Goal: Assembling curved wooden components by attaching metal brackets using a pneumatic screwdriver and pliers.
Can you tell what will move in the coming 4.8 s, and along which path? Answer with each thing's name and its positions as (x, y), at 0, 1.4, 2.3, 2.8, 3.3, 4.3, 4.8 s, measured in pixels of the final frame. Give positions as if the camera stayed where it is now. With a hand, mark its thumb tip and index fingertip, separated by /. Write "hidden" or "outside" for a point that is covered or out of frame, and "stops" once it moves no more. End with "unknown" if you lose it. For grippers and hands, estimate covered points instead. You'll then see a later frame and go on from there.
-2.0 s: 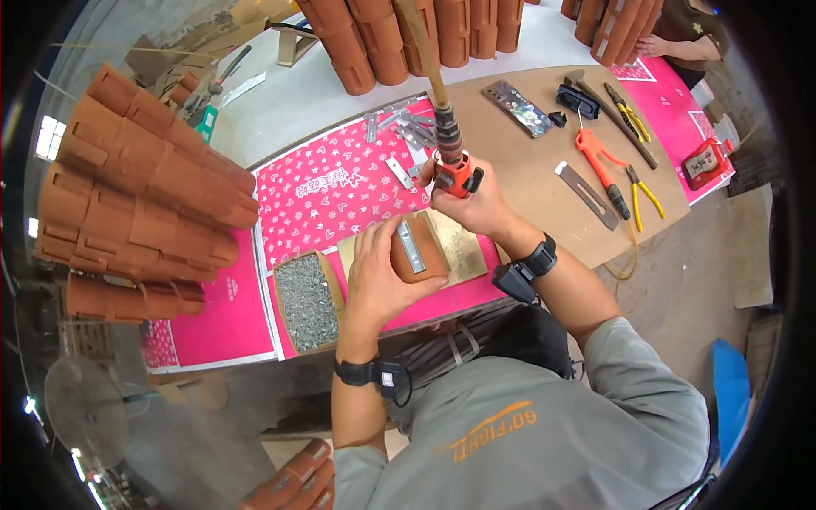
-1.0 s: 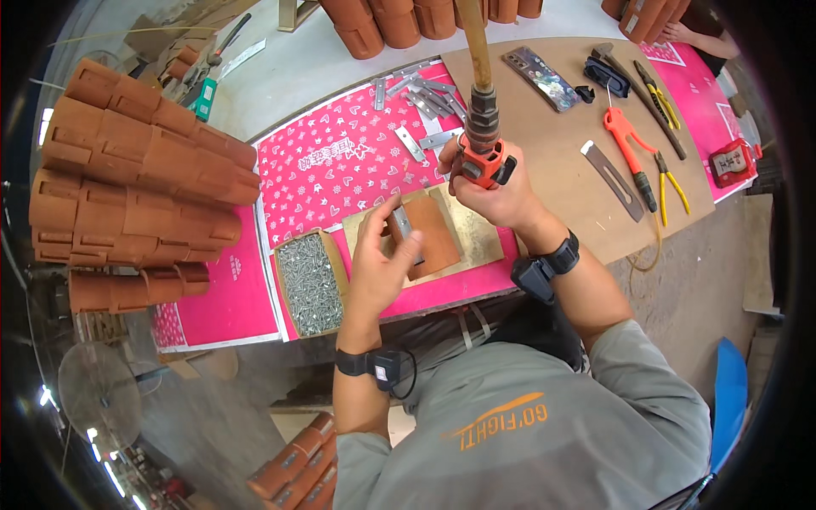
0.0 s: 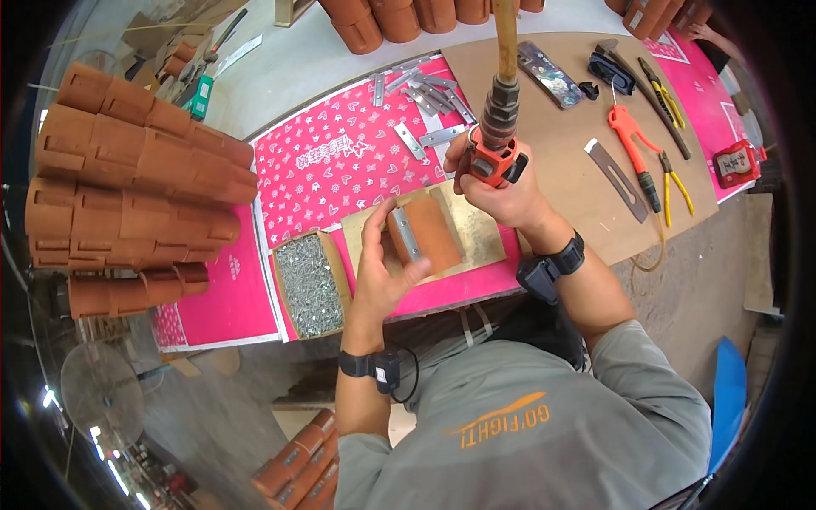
red pneumatic screwdriver: (495, 158) (421, 151) (498, 128) (531, 136) (523, 152) (528, 147) (544, 126)
flat metal bracket: (409, 140) (409, 140) (409, 140) (409, 140) (409, 140) (394, 152) (404, 190)
left hand: (428, 255)/(393, 201) (455, 267)/(402, 194) (459, 268)/(396, 187) (433, 268)/(411, 188) (425, 281)/(394, 192) (397, 164)/(382, 136) (402, 185)/(391, 161)
right hand: (466, 182)/(454, 157) (396, 183)/(367, 152) (457, 167)/(447, 134) (507, 153)/(506, 129) (506, 170)/(503, 140) (511, 163)/(509, 140) (517, 142)/(515, 116)

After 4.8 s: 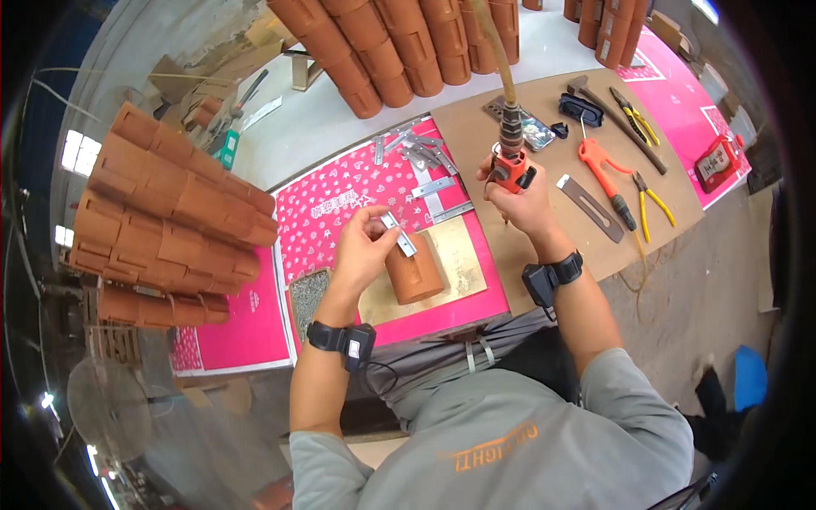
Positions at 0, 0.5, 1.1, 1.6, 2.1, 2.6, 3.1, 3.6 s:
red pneumatic screwdriver: (510, 170) (511, 173) (520, 176) (535, 171) (520, 166) (444, 204) (443, 210) (445, 222)
flat metal bracket: (398, 235) (406, 255) (408, 262) stops
small silver screw: hidden hidden hidden hidden (314, 324) (425, 299) (429, 299) (433, 296)
left hand: (398, 232)/(389, 212) (406, 252)/(401, 230) (329, 298)/(320, 283) (325, 319)/(321, 316) (314, 323)/(310, 316) (425, 305)/(426, 296) stops
right hand: (488, 187)/(484, 164) (488, 192)/(484, 173) (495, 194)/(490, 169) (514, 187)/(506, 164) (495, 185)/(490, 162) (411, 249)/(388, 200) (405, 259)/(382, 217) (408, 265)/(386, 225)

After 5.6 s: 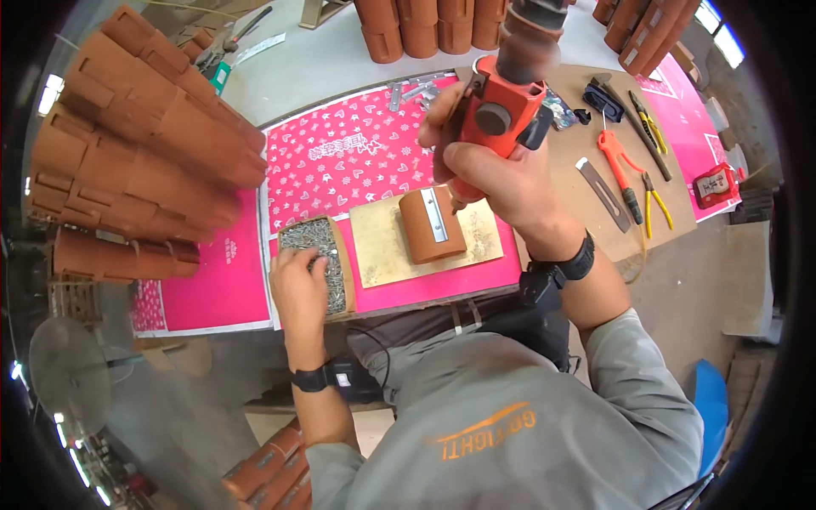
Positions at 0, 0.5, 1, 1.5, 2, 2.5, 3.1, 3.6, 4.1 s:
red pneumatic screwdriver: (497, 121) (515, 140) (515, 139) (518, 115) (521, 98) (510, 124) (493, 114) (471, 118) (473, 124)
small silver screw: hidden hidden hidden hidden (433, 235) (433, 237) (436, 210) hidden hidden
left hand: (321, 262)/(314, 255) (315, 259)/(312, 254) (305, 260)/(301, 259) (352, 259)/(350, 253) (424, 242)/(426, 234) (432, 245)/(428, 239) (439, 217)/(432, 213) (434, 212)/(426, 201) (470, 261)/(405, 187)
right hand: (453, 160)/(437, 122) (476, 171)/(463, 137) (481, 171)/(466, 134) (477, 147)/(461, 115) (480, 126)/(457, 91) (463, 156)/(449, 123) (454, 142)/(443, 109) (433, 143)/(425, 112) (436, 150)/(427, 121)

